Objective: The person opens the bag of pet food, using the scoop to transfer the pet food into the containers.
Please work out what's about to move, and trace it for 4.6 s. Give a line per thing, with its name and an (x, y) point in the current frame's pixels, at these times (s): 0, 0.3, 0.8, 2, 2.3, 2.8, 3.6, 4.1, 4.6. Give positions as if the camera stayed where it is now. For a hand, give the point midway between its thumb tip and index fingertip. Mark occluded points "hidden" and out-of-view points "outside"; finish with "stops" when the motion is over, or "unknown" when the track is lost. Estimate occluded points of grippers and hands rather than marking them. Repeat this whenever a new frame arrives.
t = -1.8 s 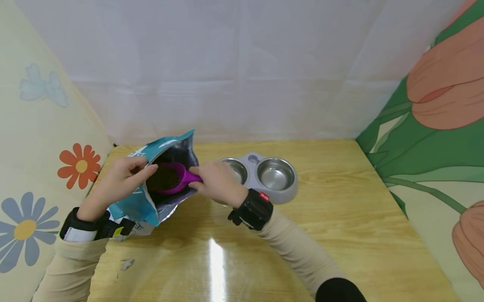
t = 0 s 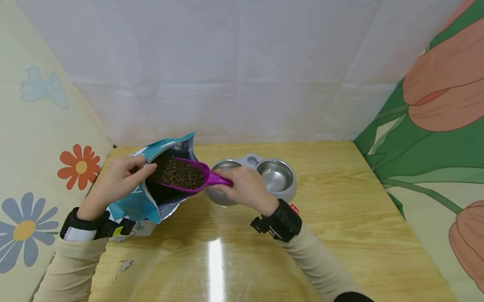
magenta plastic scoop: (195, 176) (204, 173) (224, 171) (258, 175) (255, 176) (248, 174) (246, 169) (242, 164) (237, 158)
right hand: (222, 181) (233, 178) (255, 178) (286, 182) (281, 180) (275, 178) (273, 165) (264, 161) (262, 156)

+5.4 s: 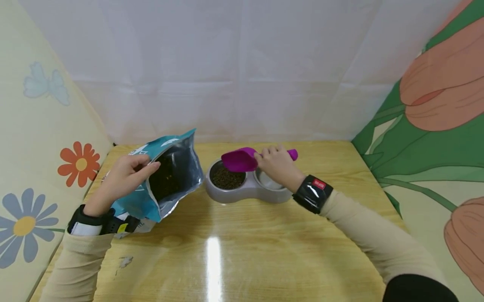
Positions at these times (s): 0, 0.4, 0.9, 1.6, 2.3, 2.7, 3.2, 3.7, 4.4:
magenta plastic scoop: (247, 159) (256, 169) (258, 173) (256, 172) (229, 172) (216, 174) (204, 173) (191, 171) hidden
right hand: (270, 157) (281, 173) (285, 185) (284, 185) (264, 184) (252, 184) (241, 179) (226, 174) unknown

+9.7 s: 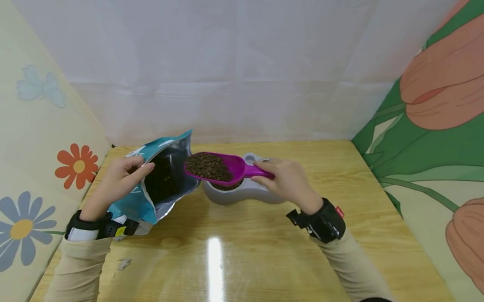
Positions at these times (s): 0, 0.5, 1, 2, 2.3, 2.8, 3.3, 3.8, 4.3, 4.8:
magenta plastic scoop: (228, 169) (268, 167) (300, 175) (298, 176) (298, 175) (301, 172) (303, 166) stops
right hand: (262, 172) (301, 173) (332, 183) (327, 179) (325, 178) (328, 172) (330, 164) (333, 158) (332, 161) (333, 171)

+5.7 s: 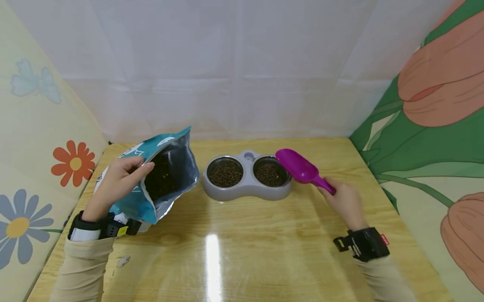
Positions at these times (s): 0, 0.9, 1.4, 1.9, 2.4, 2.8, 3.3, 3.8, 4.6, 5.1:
magenta plastic scoop: (304, 171) (317, 171) (319, 177) stops
right hand: (330, 184) (337, 192) (337, 196) (336, 199) (338, 199) (323, 191) (279, 186) (232, 182) (210, 185) (215, 179)

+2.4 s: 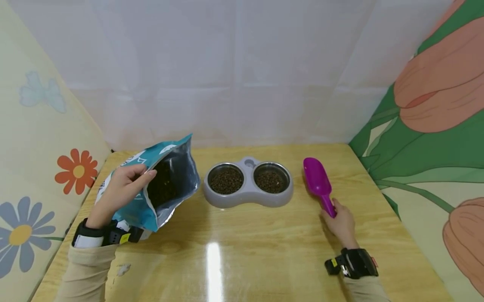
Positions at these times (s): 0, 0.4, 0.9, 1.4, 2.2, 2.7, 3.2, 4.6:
teal and silver pet food bag: (149, 187) (148, 187) (148, 186) (148, 187) (149, 188) (154, 187) (163, 188) (168, 187)
right hand: (339, 205) (323, 196) (279, 191) (232, 188) (211, 190) (216, 184) (221, 171) (207, 157)

